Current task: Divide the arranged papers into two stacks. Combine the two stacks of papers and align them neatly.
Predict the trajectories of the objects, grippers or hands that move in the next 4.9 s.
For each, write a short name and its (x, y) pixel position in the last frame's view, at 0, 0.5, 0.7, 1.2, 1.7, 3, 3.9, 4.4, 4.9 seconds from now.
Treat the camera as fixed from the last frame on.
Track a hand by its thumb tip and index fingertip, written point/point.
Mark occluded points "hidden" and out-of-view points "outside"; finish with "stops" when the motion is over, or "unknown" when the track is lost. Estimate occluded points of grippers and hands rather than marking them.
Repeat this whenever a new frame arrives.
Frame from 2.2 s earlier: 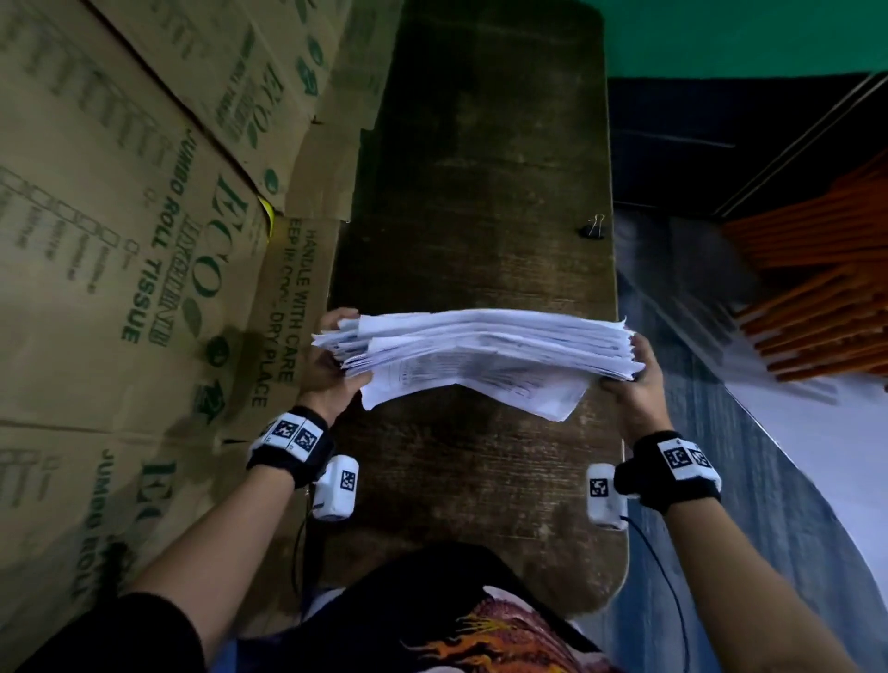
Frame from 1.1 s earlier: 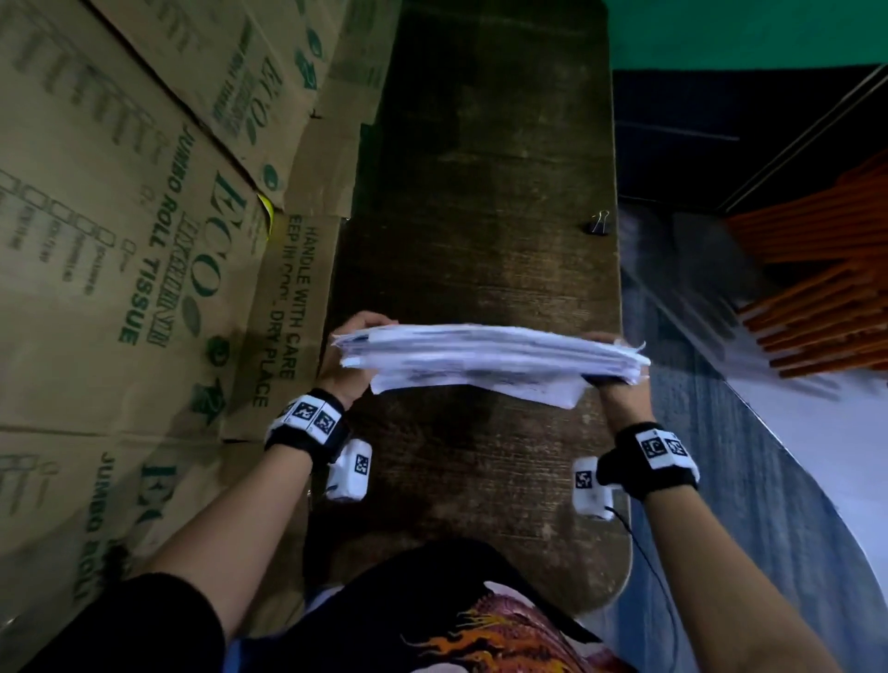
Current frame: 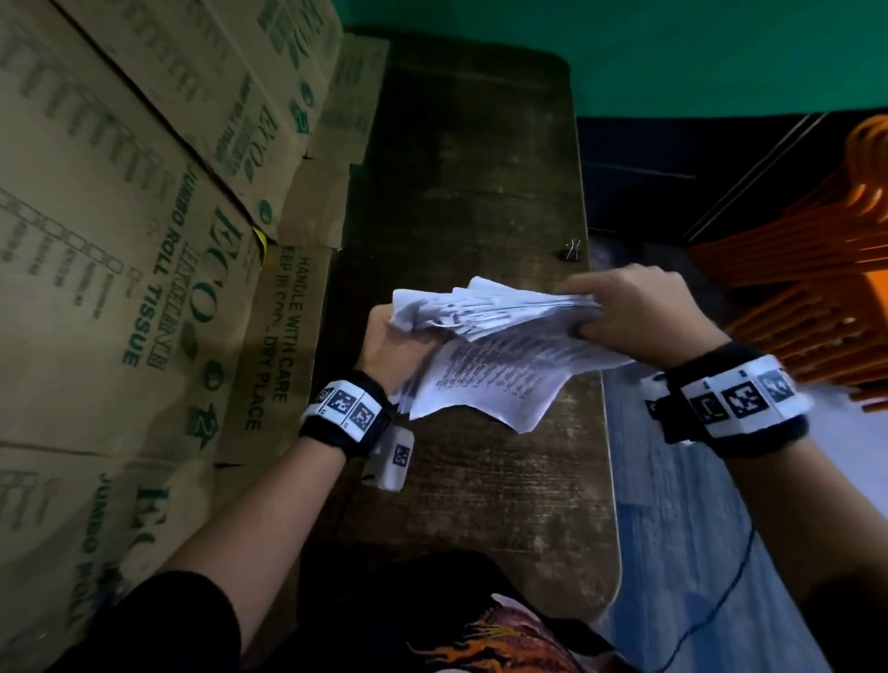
stack of printed papers: (497, 347) (498, 331) (515, 281) (511, 332) (513, 325) (466, 437) (483, 430) (479, 428) (388, 371)
stack of printed papers: hidden hidden hidden hidden hidden hidden (431, 392) (282, 298) (237, 289)
left hand: (451, 332)/(450, 321) (430, 313)/(421, 298) (431, 288)/(422, 268) (434, 339)/(426, 304) (435, 321)/(428, 310) (397, 395)/(401, 381) (432, 415)/(431, 407) (257, 320)/(246, 313) (194, 306)/(190, 330)
right hand: (577, 325)/(557, 300) (560, 324)/(572, 309) (570, 290)/(582, 290) (572, 348)/(583, 294) (564, 326)/(570, 315) (447, 376)/(429, 383) (479, 381)/(493, 395) (463, 365)/(470, 373) (348, 325)/(363, 347)

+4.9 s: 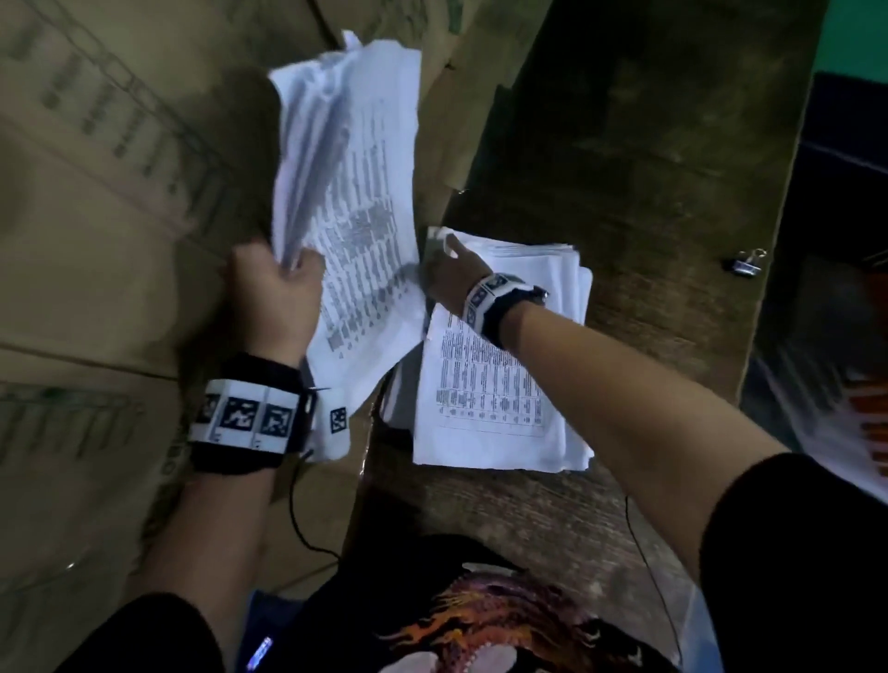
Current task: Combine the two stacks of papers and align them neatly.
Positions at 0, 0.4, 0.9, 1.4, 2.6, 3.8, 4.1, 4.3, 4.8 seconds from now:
stack of printed papers: (493, 368) (493, 395) (553, 488) (574, 538) (574, 538) (547, 458) (546, 454) (555, 436) (537, 434)
stack of printed papers: (354, 236) (364, 240) (425, 249) (684, 361) (660, 402) hidden hidden hidden hidden
left hand: (305, 247)/(295, 274) (316, 256)/(296, 286) (382, 287)/(367, 264) (569, 383)/(578, 363) (564, 380)/(557, 345) (490, 456)/(468, 412) (488, 466)/(473, 413) (510, 454)/(479, 411) (505, 431)/(460, 408)
right hand: (455, 292)/(462, 317) (469, 333)/(432, 315) (562, 408)/(533, 375) (753, 393)/(781, 380) (744, 451)/(778, 391) (600, 480)/(625, 456) (598, 464)/(622, 432) (621, 434)/(653, 400) (576, 436)/(612, 438)

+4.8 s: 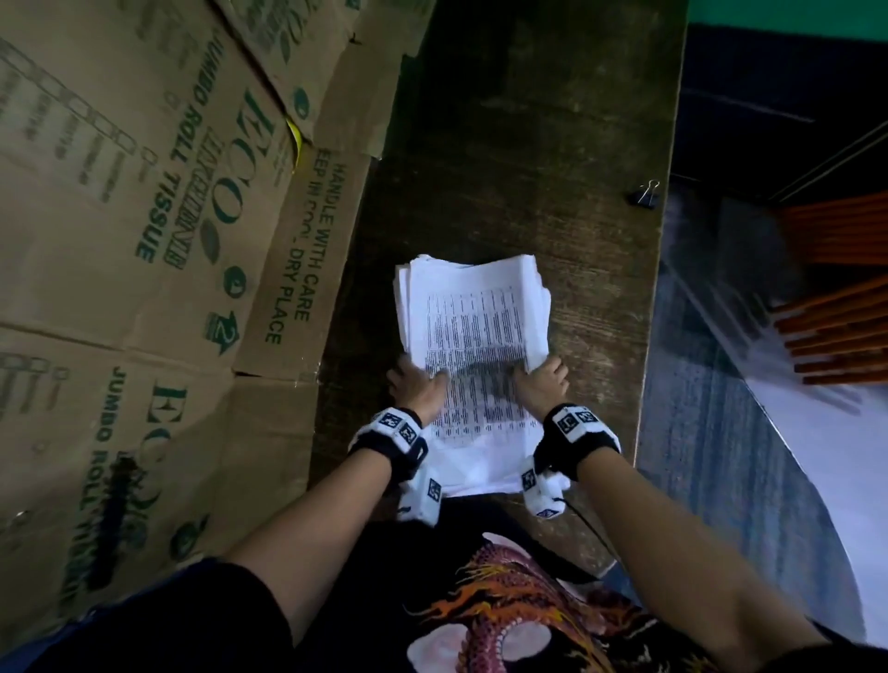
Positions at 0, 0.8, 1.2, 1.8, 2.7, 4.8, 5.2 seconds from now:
stack of printed papers: (475, 369) (588, 244) (546, 310) (558, 262) (554, 245) hidden (505, 291)
left hand: (444, 371)/(403, 359) (486, 311)/(484, 283) (466, 323)/(438, 277) (495, 264)/(478, 238) (478, 240)/(465, 210) unknown
right hand: (510, 366)/(545, 366) (612, 297)/(626, 279) (619, 352)/(640, 308) (608, 289)/(624, 285) (610, 289)/(603, 290) unknown

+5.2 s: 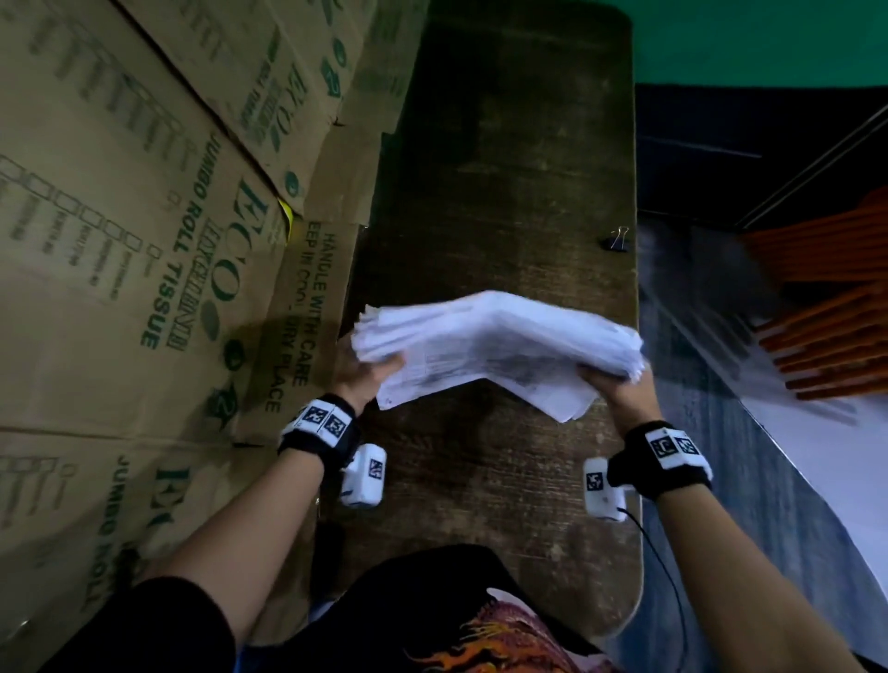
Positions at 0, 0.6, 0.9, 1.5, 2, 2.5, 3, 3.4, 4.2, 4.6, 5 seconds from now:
stack of printed papers: (495, 350) (555, 325) (524, 328) (542, 301) (523, 335) (520, 319) (493, 406) (486, 402) (494, 395) (499, 383) (502, 374)
left hand: (412, 357)/(407, 331) (521, 334)/(507, 254) (472, 311)/(484, 279) (454, 314)/(450, 289) (454, 351)/(458, 324) (437, 357)/(428, 338) (411, 423)/(413, 387) (403, 465)/(404, 441) (402, 465)/(401, 452) (425, 494)/(419, 474) (418, 489)/(416, 462)
right hand: (581, 370)/(592, 345) (554, 260)/(540, 254) (623, 318)/(623, 292) (618, 307)/(635, 292) (586, 363)/(590, 344) (562, 368)/(568, 345) (535, 412)/(550, 404) (474, 409)/(450, 375) (485, 452)/(460, 467) (491, 424)/(484, 439) (477, 427)/(459, 437)

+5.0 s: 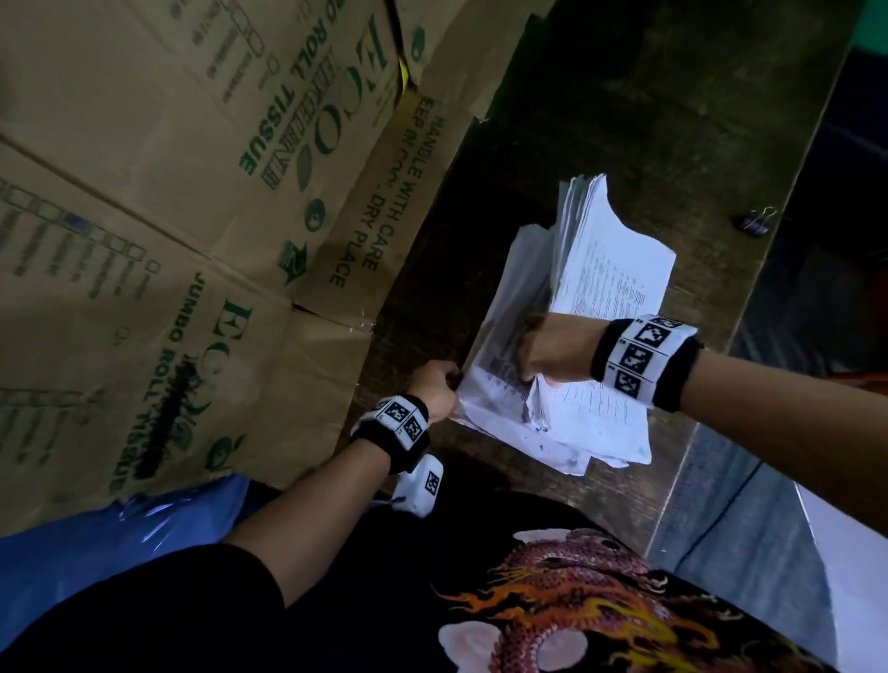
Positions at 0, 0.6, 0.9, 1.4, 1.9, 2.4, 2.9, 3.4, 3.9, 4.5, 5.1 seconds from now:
stack of printed papers: (583, 322) (575, 330) (569, 345) (564, 352) (565, 356) (572, 352) (569, 352) (560, 349) (577, 353) (567, 356) (560, 353)
thin sheaf of printed papers: hidden hidden hidden hidden hidden hidden (658, 359) (704, 366) (882, 316) hidden hidden
left hand: (457, 406)/(461, 380) (466, 408)/(455, 386) (451, 400)/(456, 390) (492, 298)/(477, 290) (545, 307)/(510, 276) (669, 339)/(622, 303) (644, 326)/(630, 299) (636, 337)/(623, 293) (660, 291)/(658, 303) (514, 332)/(502, 299) (532, 343)/(496, 307)
right hand: (543, 365)/(518, 370) (516, 372)/(479, 367) (501, 386)/(461, 377) (654, 330)/(681, 349) (654, 329)/(656, 332) (664, 326)/(662, 322) (701, 333)/(694, 326) (745, 365)/(749, 362) outside (599, 375)/(646, 337) (595, 366)/(632, 372)

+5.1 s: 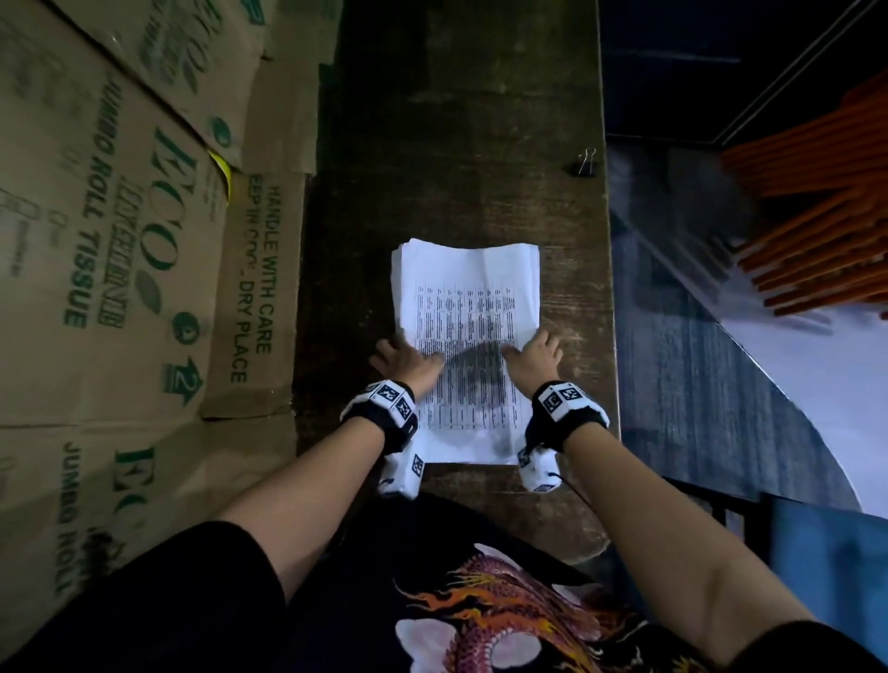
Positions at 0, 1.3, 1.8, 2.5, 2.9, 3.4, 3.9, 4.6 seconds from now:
stack of printed papers: (468, 351) (478, 278) (475, 228) (462, 263) (469, 259) (478, 268) (474, 257) (470, 267)
left hand: (438, 353)/(396, 334) (401, 297)/(378, 216) (404, 233)/(389, 205) (395, 271)/(375, 222) (401, 338)/(391, 302) (408, 356)/(394, 333) (402, 253)/(383, 204) (391, 260)/(387, 234)
right hand: (505, 347)/(541, 336) (563, 281)/(577, 195) (550, 234)/(556, 194) (526, 298)/(530, 240) (520, 283)/(530, 240) (531, 288)/(547, 249) (554, 288)/(551, 224) (558, 278)/(563, 228)

